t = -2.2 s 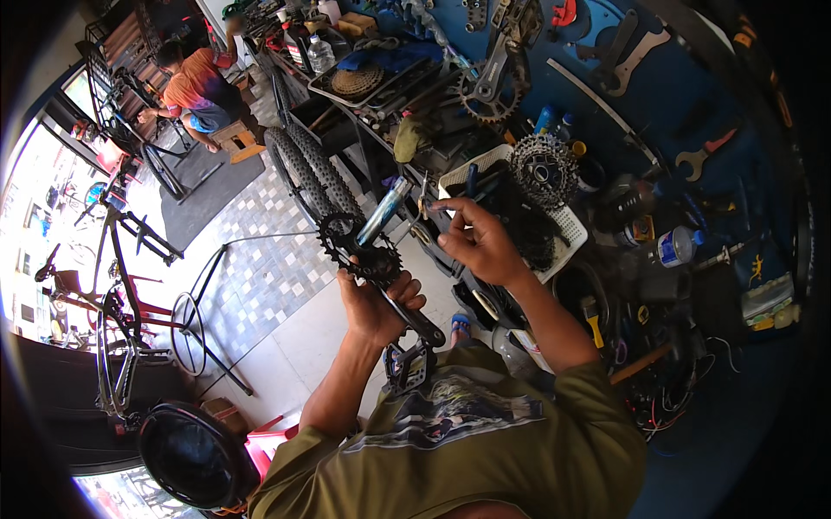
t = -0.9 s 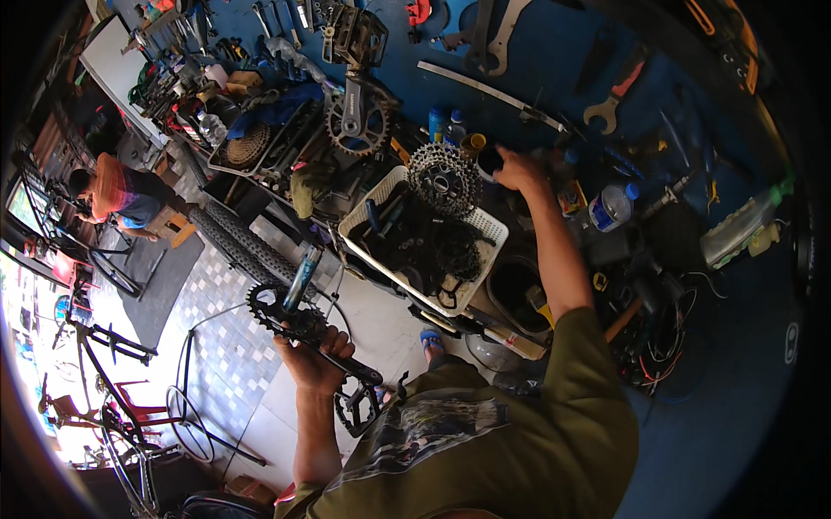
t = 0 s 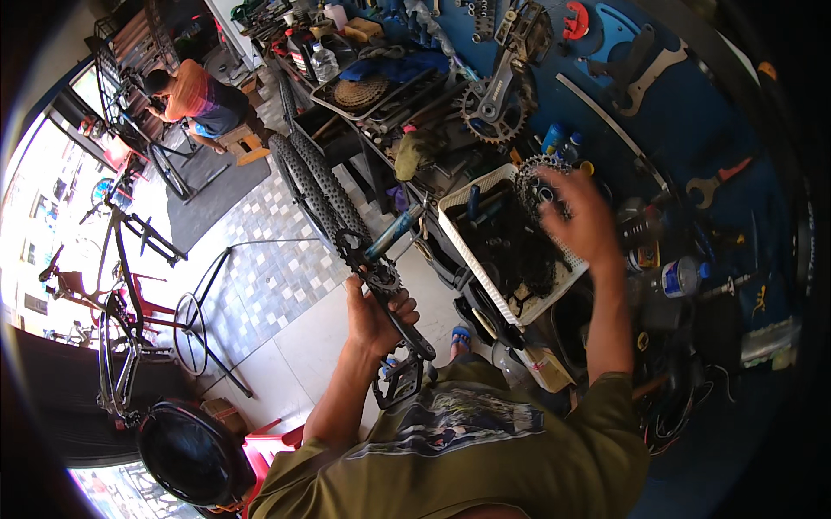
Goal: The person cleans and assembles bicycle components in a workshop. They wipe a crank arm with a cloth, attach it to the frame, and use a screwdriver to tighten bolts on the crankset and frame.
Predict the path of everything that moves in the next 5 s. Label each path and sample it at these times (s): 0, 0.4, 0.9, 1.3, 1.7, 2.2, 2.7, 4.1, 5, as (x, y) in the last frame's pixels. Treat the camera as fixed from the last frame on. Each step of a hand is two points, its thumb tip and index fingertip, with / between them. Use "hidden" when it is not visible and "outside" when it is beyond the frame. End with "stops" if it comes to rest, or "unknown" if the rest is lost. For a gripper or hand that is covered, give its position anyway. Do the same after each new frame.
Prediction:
black crankset with chainring, blue spindle and pedal: (369, 265) (363, 271) (360, 277) (361, 277) (359, 279) (356, 277) (346, 285) (314, 328) (265, 250)
left hand: (353, 268)/(385, 292) (349, 274)/(380, 302) (354, 280)/(377, 301) (356, 281)/(378, 299) (352, 282)/(377, 300) (350, 284)/(374, 301) (348, 296)/(361, 305) (327, 345)/(312, 334) (275, 254)/(278, 259)
right hand: (547, 209)/(539, 169) (450, 256)/(413, 222) (440, 254)/(415, 226) (443, 252)/(424, 227) (445, 250)/(413, 220) (437, 256)/(416, 226) (427, 268)/(398, 226) (362, 316)/(342, 272) (349, 184)/(333, 156)

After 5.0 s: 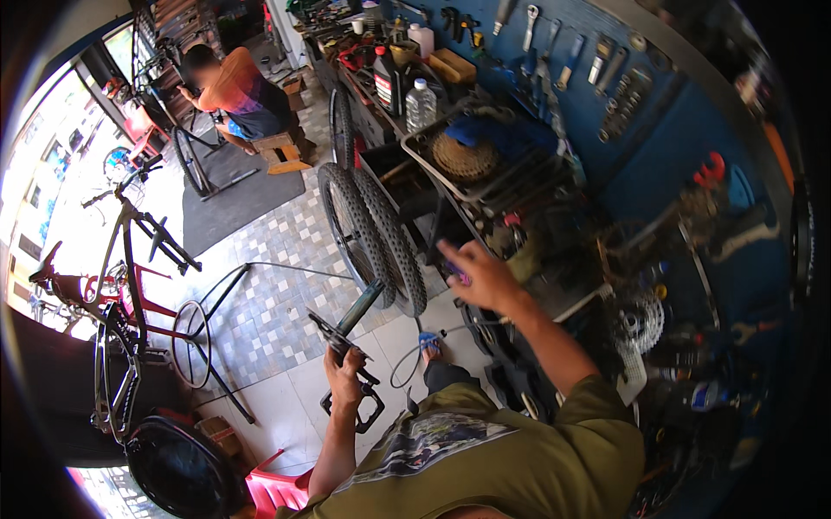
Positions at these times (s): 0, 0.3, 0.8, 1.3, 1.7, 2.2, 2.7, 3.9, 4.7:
black crankset with chainring, blue spindle and pedal: (339, 337) (313, 302) (256, 323) (207, 370) (162, 400) (143, 390) (158, 361) (151, 360) (139, 358)
silver and black bicycle frame: (117, 318) (117, 318) (117, 318) (117, 318) (117, 318) (117, 318) (117, 318) (122, 339) (123, 341)
left hand: (354, 347)/(353, 348) (329, 322)/(330, 334) (290, 332)/(294, 341) (245, 370)/(246, 379) (209, 405)/(201, 412) (185, 399)/(178, 400) (173, 389)/(172, 390) (145, 388)/(148, 393) (147, 391)/(148, 392)
right hand: (453, 280)/(442, 245) (495, 121)/(492, 106) (514, 116)/(512, 111) (449, 98)/(459, 87) (207, 383)/(200, 366) (165, 387)/(172, 378) (180, 367)/(183, 355) (176, 369)/(177, 356) (161, 367)/(166, 356)

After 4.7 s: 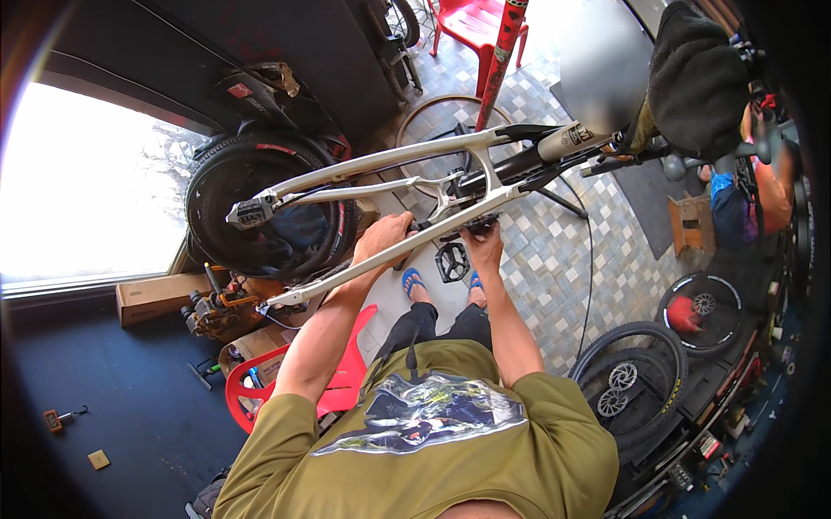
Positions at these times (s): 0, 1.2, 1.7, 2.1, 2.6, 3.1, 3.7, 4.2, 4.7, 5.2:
black crankset with chainring, blue spindle and pedal: (476, 224) (469, 206) (463, 210) (467, 206) (467, 204) (467, 204) hidden hidden hidden hidden
silver and black bicycle frame: (493, 169) (492, 168) (494, 171) (493, 168) (489, 169) (547, 205) (547, 205) (547, 205) (547, 205) hidden
left hand: (408, 234)/(404, 229) (406, 237)/(403, 229) (418, 241)/(412, 233) (418, 239)/(411, 231) (408, 233)/(401, 225) (458, 341)/(457, 322) (444, 400)/(442, 397) (502, 501)/(499, 488) outside/(594, 516) outside
right hand: (459, 226)/(479, 220) (455, 215)/(481, 202) (472, 219)/(475, 214) (467, 222)/(489, 210) (459, 275)/(469, 265) (555, 356)/(557, 357) (451, 466)/(451, 465) (430, 500)/(415, 495) (470, 516)/(483, 516) outside

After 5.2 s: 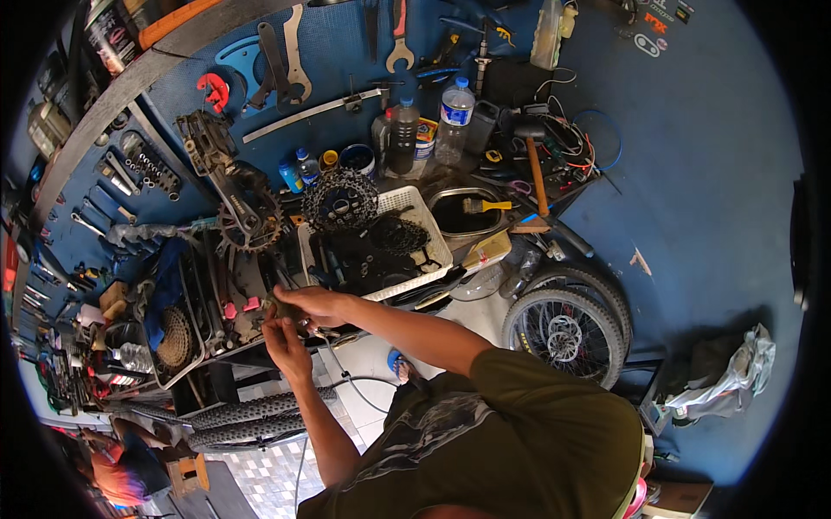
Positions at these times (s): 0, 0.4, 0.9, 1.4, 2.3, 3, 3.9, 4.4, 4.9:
olive green rag: (280, 309) (250, 287) (297, 311) stops
purple-gray cloth: hidden hidden hidden (516, 119) (551, 94) (578, 76) (528, 143) (528, 168) (529, 252)
teal-handled ring wrench: (558, 158) (558, 158) (558, 158) (558, 158) (558, 158) (559, 137) (523, 129) (526, 137) (539, 134)
left hand: (281, 320)/(284, 324) (272, 317)/(242, 314) (254, 345)/(236, 334) (512, 163)/(509, 152) (534, 79)/(530, 75) (558, 70)/(556, 63) (517, 138)/(515, 132) (507, 146)/(504, 145) (515, 226)/(504, 227)
right hand: (277, 290)/(273, 306) (240, 322)/(238, 295) (479, 190)/(482, 182) (524, 184)/(532, 171) (549, 201)/(545, 186) (544, 159)/(555, 154) (530, 153)/(530, 133) (534, 162)/(540, 142) (545, 245)/(516, 211)

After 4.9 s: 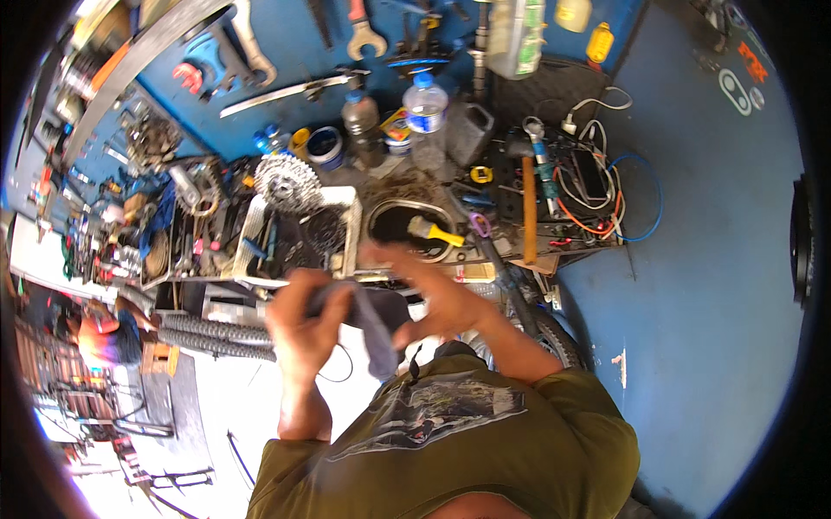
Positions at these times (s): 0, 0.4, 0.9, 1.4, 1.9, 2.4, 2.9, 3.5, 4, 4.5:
purple-gray cloth: (370, 318) (313, 371) (247, 374) (283, 348) (306, 279) (283, 311) (278, 320) (353, 294) (348, 307) (326, 313)
left hand: (333, 288)/(318, 284) (259, 351)/(251, 344) (249, 361)/(261, 339) (250, 376)/(297, 355) (215, 379)/(264, 308) (271, 305)/(261, 293) (236, 310)/(244, 293) (288, 279)/(321, 274) (208, 245)/(223, 259) (238, 239)/(234, 237)
right hand: (388, 321)/(379, 265) (289, 376)/(301, 374) (241, 417)/(237, 389) (269, 378)/(271, 359) (293, 237)/(290, 263) (256, 350)/(250, 323) (312, 363)/(271, 323) (358, 309)/(340, 275) (349, 290)/(319, 309) (326, 303)/(322, 291)

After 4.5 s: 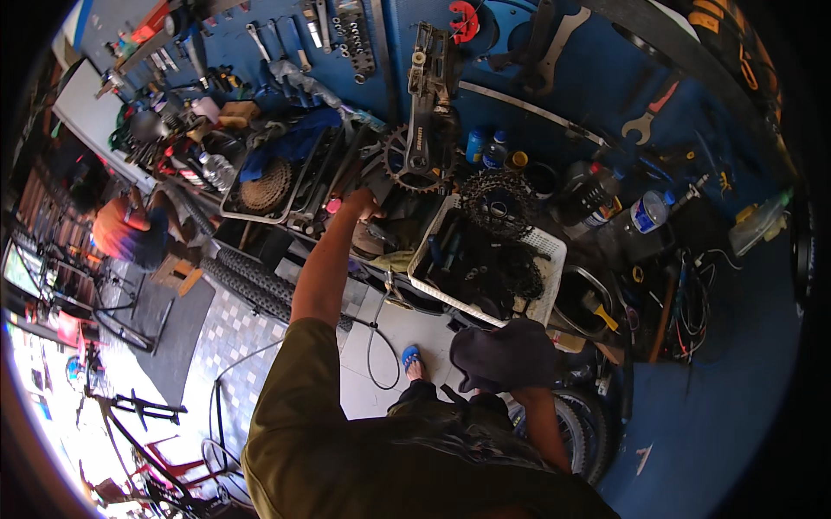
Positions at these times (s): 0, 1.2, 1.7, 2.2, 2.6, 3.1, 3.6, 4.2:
olive green rag: (400, 244) hidden (448, 417) (349, 269) (355, 299) stops
purple-gray cloth: (506, 356) (399, 336) (454, 381) (370, 229) (333, 436) (329, 425) (340, 327) (351, 412)
black crank arm with pedal: (377, 188) (391, 356) (343, 380) (281, 439) (309, 432) (334, 445) (343, 438) (373, 437)
left hand: (380, 217)/(371, 211) (403, 368)/(399, 355) (360, 395)/(355, 392) (304, 451)/(278, 442) (335, 439)/(309, 434) (342, 450)/(325, 427) (349, 449)/(345, 436) (384, 445)/(365, 434)
right hand: (522, 349)/(503, 330) (385, 354)/(372, 334) (434, 390)/(432, 384) (373, 237)/(378, 210) (335, 429)/(319, 415) (323, 438)/(327, 402) (337, 329)/(343, 320) (337, 389)/(349, 379)

